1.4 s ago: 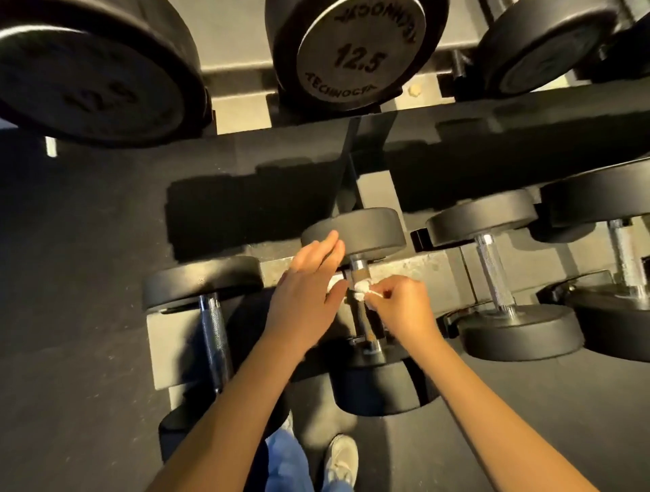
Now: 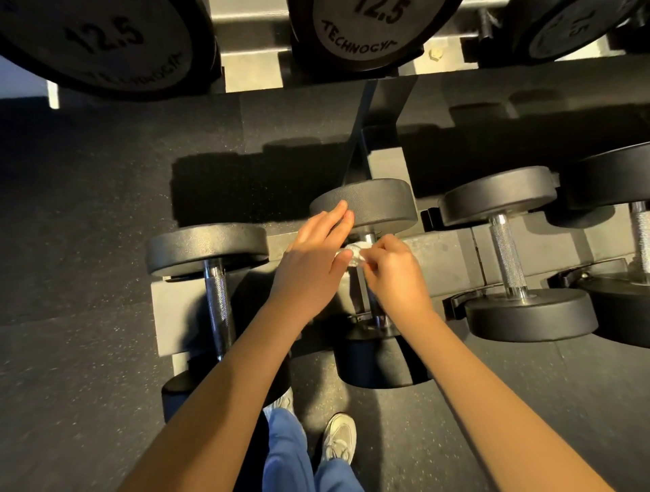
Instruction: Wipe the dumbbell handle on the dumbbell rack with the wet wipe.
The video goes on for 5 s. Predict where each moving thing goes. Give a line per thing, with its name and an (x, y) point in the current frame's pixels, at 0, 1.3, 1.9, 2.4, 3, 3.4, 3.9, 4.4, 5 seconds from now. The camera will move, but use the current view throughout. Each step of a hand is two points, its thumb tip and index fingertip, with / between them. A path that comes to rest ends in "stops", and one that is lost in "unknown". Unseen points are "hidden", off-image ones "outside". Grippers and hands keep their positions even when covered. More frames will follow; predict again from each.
crumpled white wet wipe: (356, 253) (374, 254) (374, 258) (380, 287) (387, 261) (378, 293) (360, 291) (369, 276) (383, 297)
left hand: (345, 247)/(348, 205) (345, 247)/(347, 203) (345, 247)/(348, 203) (347, 247)/(347, 204) (347, 248)/(348, 204) (347, 248)/(347, 204) (337, 258)/(344, 212) (338, 254)/(345, 210) (342, 251)/(349, 210)
right hand: (367, 266)/(366, 265) (386, 247)/(378, 244) (378, 257)/(381, 266) (376, 291)/(380, 284) (384, 267)/(388, 256) (382, 298)/(382, 287) (366, 298)/(367, 292) (373, 276)/(376, 270) (385, 293)/(386, 289)

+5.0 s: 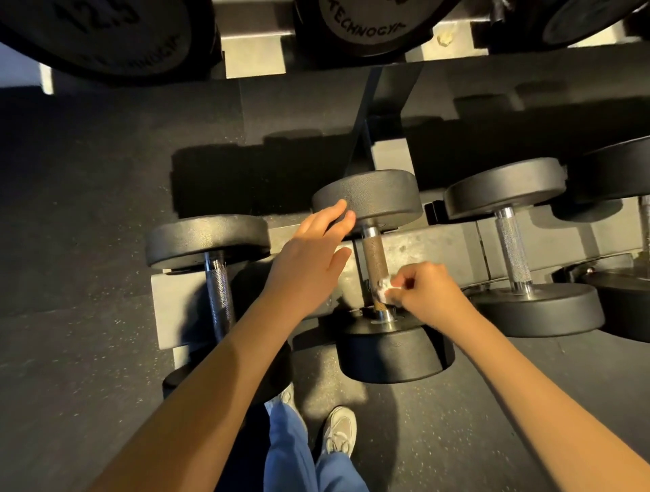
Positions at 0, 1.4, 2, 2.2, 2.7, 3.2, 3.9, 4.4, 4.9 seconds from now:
crumpled white wet wipe: (386, 291) (374, 278) (390, 277) (388, 261) (521, 242) (516, 228) (522, 226) (519, 218) (526, 236)
left hand: (345, 244)/(352, 203) (355, 224)/(360, 182) (359, 222)/(364, 182) (367, 221)/(369, 184) (448, 233)/(455, 198) (488, 218)/(504, 180) (486, 218)/(506, 177) (483, 220)/(503, 180) (480, 219)/(502, 181)
right hand: (388, 288)/(389, 283) (376, 282)/(380, 278) (387, 273)/(393, 270) (384, 262)/(387, 263) (517, 240)/(519, 238) (523, 228)/(519, 229) (526, 225)/(523, 220) (522, 215)/(523, 212) (518, 235)/(521, 236)

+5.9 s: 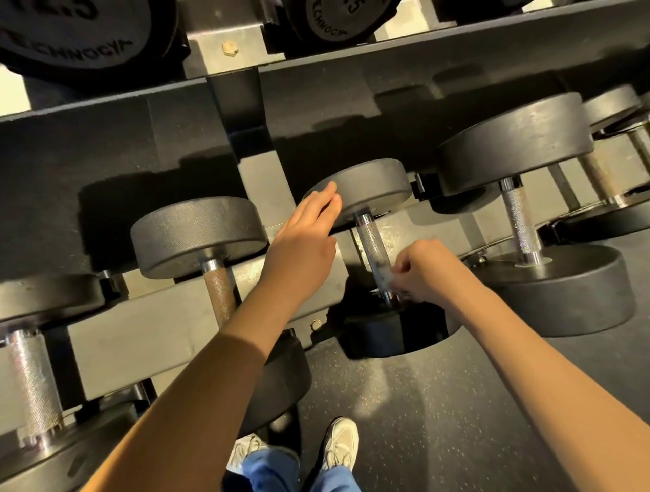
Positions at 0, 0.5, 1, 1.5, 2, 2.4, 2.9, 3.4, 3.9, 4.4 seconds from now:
crumpled white wet wipe: (387, 277) (373, 253) (378, 279) (378, 244) (380, 235) (382, 270) (373, 276) (386, 273) (374, 258) (374, 267)
right hand: (387, 278)/(403, 283) (380, 253)/(389, 263) (381, 273)/(382, 276) (381, 245)/(381, 247) (382, 236)/(382, 238) (385, 270)/(396, 279) (374, 274)/(380, 285) (384, 271)/(392, 277) (378, 256)/(382, 268) (378, 267)/(375, 266)

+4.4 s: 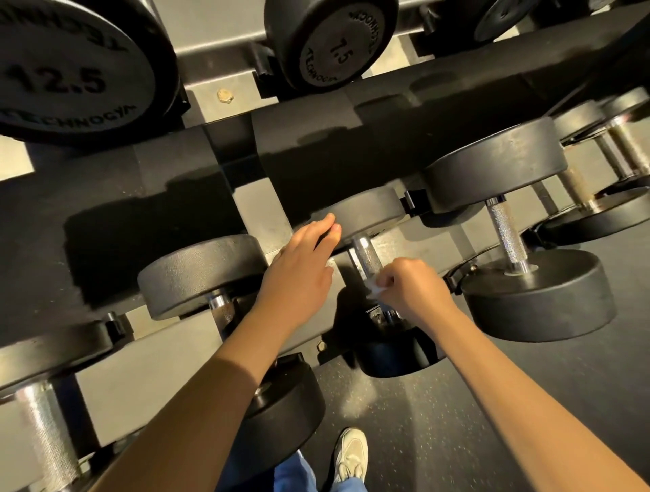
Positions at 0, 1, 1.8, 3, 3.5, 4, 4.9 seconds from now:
crumpled white wet wipe: (375, 288) (372, 97) outside outside outside outside outside
left hand: (330, 261)/(338, 217) (237, 73)/outside outside outside outside outside outside
right hand: (379, 288)/(376, 287) (380, 99)/(379, 89) outside outside outside outside outside

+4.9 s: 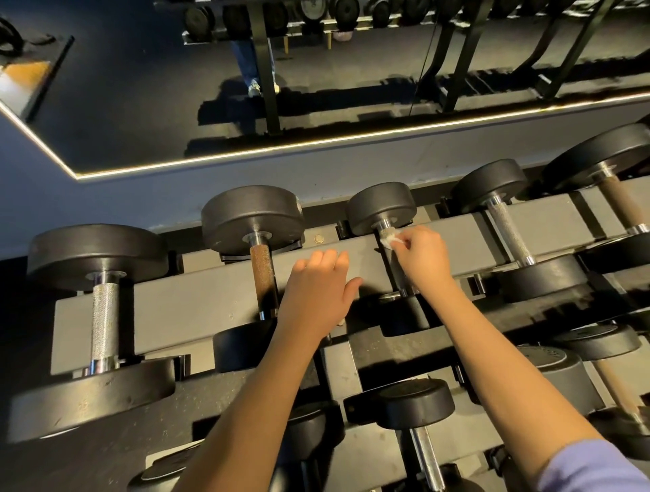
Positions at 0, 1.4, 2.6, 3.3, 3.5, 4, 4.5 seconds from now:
crumpled white wet wipe: (390, 238) (381, 237) (397, 265) (401, 278) (386, 227) (383, 240) (390, 239)
left hand: (357, 274)/(343, 250) (355, 271)/(341, 259) (355, 269)/(340, 264) (355, 271)/(339, 256) (354, 270)/(338, 257) (353, 270)/(336, 270) (355, 272)/(332, 276)
right hand: (398, 238)/(400, 245) (390, 233)/(390, 236) (403, 263)/(406, 264) (401, 275)/(403, 277) (395, 226)/(391, 225) (391, 237)/(389, 238) (402, 240)/(401, 239)

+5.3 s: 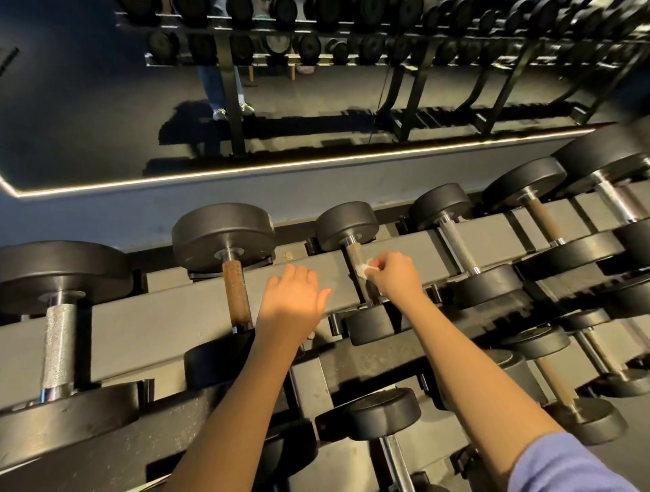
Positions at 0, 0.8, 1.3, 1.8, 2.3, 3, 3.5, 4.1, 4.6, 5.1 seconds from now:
crumpled white wet wipe: (365, 270) (366, 288) (352, 275) (357, 243) (376, 279) (449, 229) (453, 253) (462, 242) (468, 237) (452, 231)
left hand: (326, 281)/(309, 273) (323, 284)/(299, 288) (322, 283)/(299, 286) (326, 283)/(303, 283) (327, 282)/(317, 275) (422, 269)/(408, 263) (421, 268)/(401, 272) (422, 273)/(406, 277) (478, 244)/(472, 224) (452, 227)/(448, 217)
right hand: (368, 269)/(370, 268) (374, 281)/(369, 282) (357, 267)/(358, 271) (362, 243)/(359, 244) (380, 276)/(378, 275) (459, 228)/(455, 229) (457, 248)/(458, 249) (470, 241)/(468, 243) (473, 237)/(471, 240) (478, 236)/(471, 233)

